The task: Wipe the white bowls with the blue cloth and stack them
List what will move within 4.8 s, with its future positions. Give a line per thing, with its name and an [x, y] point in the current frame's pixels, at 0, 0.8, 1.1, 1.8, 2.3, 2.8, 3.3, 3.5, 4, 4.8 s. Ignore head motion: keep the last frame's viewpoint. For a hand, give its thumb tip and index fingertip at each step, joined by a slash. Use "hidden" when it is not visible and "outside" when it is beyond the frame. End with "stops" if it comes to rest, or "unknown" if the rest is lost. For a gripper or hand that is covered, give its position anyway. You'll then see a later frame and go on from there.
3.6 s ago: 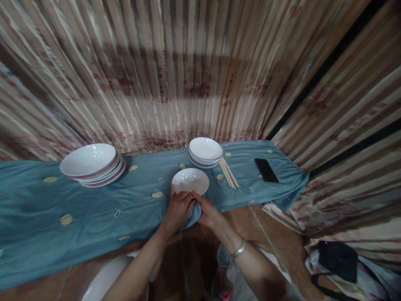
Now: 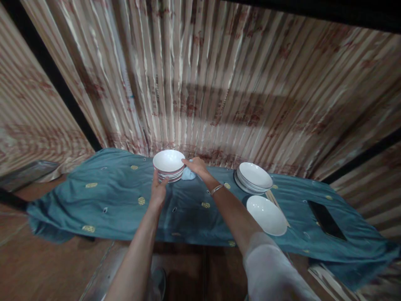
white bowl with red flowers: [169, 161] [170, 159] [184, 156] [207, 199] [209, 200] [207, 202] [210, 199] stops
light blue cloth: [189, 173] [188, 170] [198, 172] [222, 214] [228, 186] [210, 192] [203, 206] [197, 194] [210, 186] [204, 210]
left hand: [169, 175]/[158, 166] [171, 176]/[160, 165] [180, 178]/[170, 165] [199, 208]/[197, 203] [200, 207]/[199, 203] [199, 209]/[195, 198] [202, 207]/[197, 198] [201, 208]/[195, 198] stops
right hand: [182, 160]/[188, 166] [184, 159]/[187, 160] [200, 160]/[201, 166] [220, 201]/[222, 212] [220, 196]/[220, 184] [212, 205]/[206, 194] [204, 211]/[201, 212] [198, 198]/[195, 196] [213, 188]/[210, 188] [208, 212]/[207, 216]

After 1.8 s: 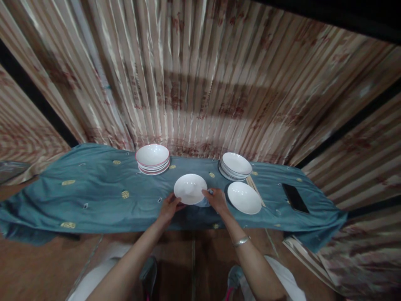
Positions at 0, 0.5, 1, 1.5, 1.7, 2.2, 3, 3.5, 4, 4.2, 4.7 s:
light blue cloth: [204, 201] [209, 175] [194, 182] [187, 195] [181, 185] [194, 177] [188, 199] [184, 185] [191, 193] [193, 195] [185, 191]
right hand: [202, 190]/[205, 199] [201, 185]/[202, 174] [196, 194]/[190, 184] [188, 200]/[185, 201] [182, 189]/[179, 187] [197, 178]/[194, 179] [191, 200]/[190, 204] [187, 183]/[184, 183] unknown

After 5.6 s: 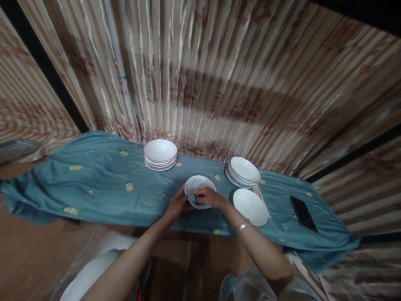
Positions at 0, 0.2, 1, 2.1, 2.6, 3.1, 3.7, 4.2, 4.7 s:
light blue cloth: [195, 201] [191, 197] [206, 183] [186, 191] [201, 188] [191, 200] [199, 188] [191, 201] [193, 179]
right hand: [196, 201]/[195, 204] [190, 195]/[188, 197] [209, 180]/[208, 181] [188, 192]/[184, 190] [203, 190]/[203, 193] [194, 196]/[190, 198] [202, 190]/[200, 191] [192, 196]/[189, 197] [196, 178]/[194, 178]

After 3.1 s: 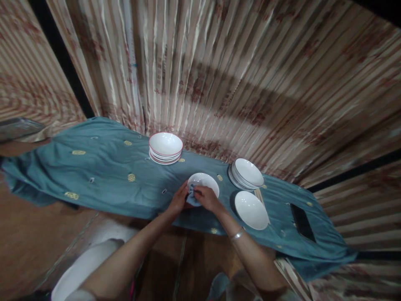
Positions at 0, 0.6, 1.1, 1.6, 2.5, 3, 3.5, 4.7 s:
white bowl with red flowers: [204, 187] [201, 188] [204, 187] [203, 190] [205, 188] [204, 188] [199, 182] [190, 185]
light blue cloth: [192, 196] [201, 186] [192, 198] [196, 177] [224, 199] [223, 195] [214, 192] [202, 187]
left hand: [189, 186]/[188, 181] [192, 190]/[187, 181] [188, 185]/[191, 181] [193, 190]/[188, 180] [203, 203]/[205, 189] [204, 204]/[209, 204] [194, 183]/[194, 184] [181, 179]/[186, 175]
right hand: [196, 194]/[192, 195] [204, 188]/[202, 189] [194, 193]/[190, 193] [199, 175]/[196, 175] [228, 197]/[222, 195] [229, 194]/[224, 191] [218, 190]/[215, 187] [203, 187]/[203, 178]

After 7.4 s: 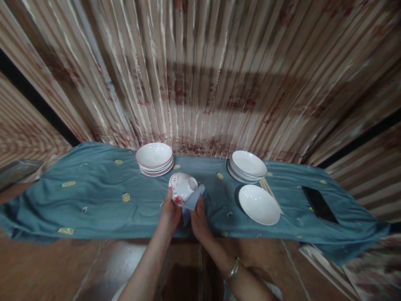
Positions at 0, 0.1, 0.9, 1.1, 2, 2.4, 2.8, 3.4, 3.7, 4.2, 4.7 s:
white bowl with red flowers: [183, 189] [182, 190] [191, 189] [194, 189] [194, 190] [193, 186] [189, 184] [191, 183] [189, 189] [188, 195] [190, 194]
light blue cloth: [194, 201] [192, 200] [189, 189] [192, 184] [208, 186] [205, 193] [194, 204] [203, 195] [212, 187] [200, 191] [202, 190]
right hand: [191, 204]/[199, 190] [188, 208]/[196, 193] [185, 213]/[179, 195] [190, 205]/[185, 188] [208, 180]/[201, 179] [205, 188]/[199, 187] [193, 199]/[192, 200] [208, 191]/[206, 194] [211, 191]/[208, 184] [201, 201]/[195, 188] [205, 197]/[201, 185]

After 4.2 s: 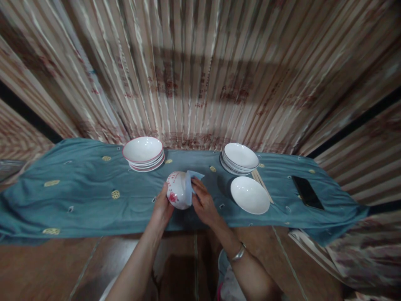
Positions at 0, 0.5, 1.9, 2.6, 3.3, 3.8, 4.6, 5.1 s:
white bowl with red flowers: [179, 190] [181, 188] [182, 186] [185, 183] [186, 186] [183, 185] [186, 181] [188, 187]
light blue cloth: [191, 185] [194, 184] [196, 188] [186, 192] [201, 182] [198, 188] [183, 191] [188, 178]
left hand: [169, 181]/[174, 180] [170, 180]/[175, 178] [172, 181]/[175, 179] [180, 182]/[183, 185] [180, 182]/[184, 186] [173, 181]/[179, 181] [176, 183]/[180, 188] [180, 186]/[184, 195]
right hand: [192, 194]/[186, 183] [197, 190]/[193, 179] [200, 191]/[198, 177] [192, 193]/[187, 180] [204, 182]/[200, 173] [201, 190]/[200, 180] [179, 214]/[172, 196] [186, 191]/[183, 177]

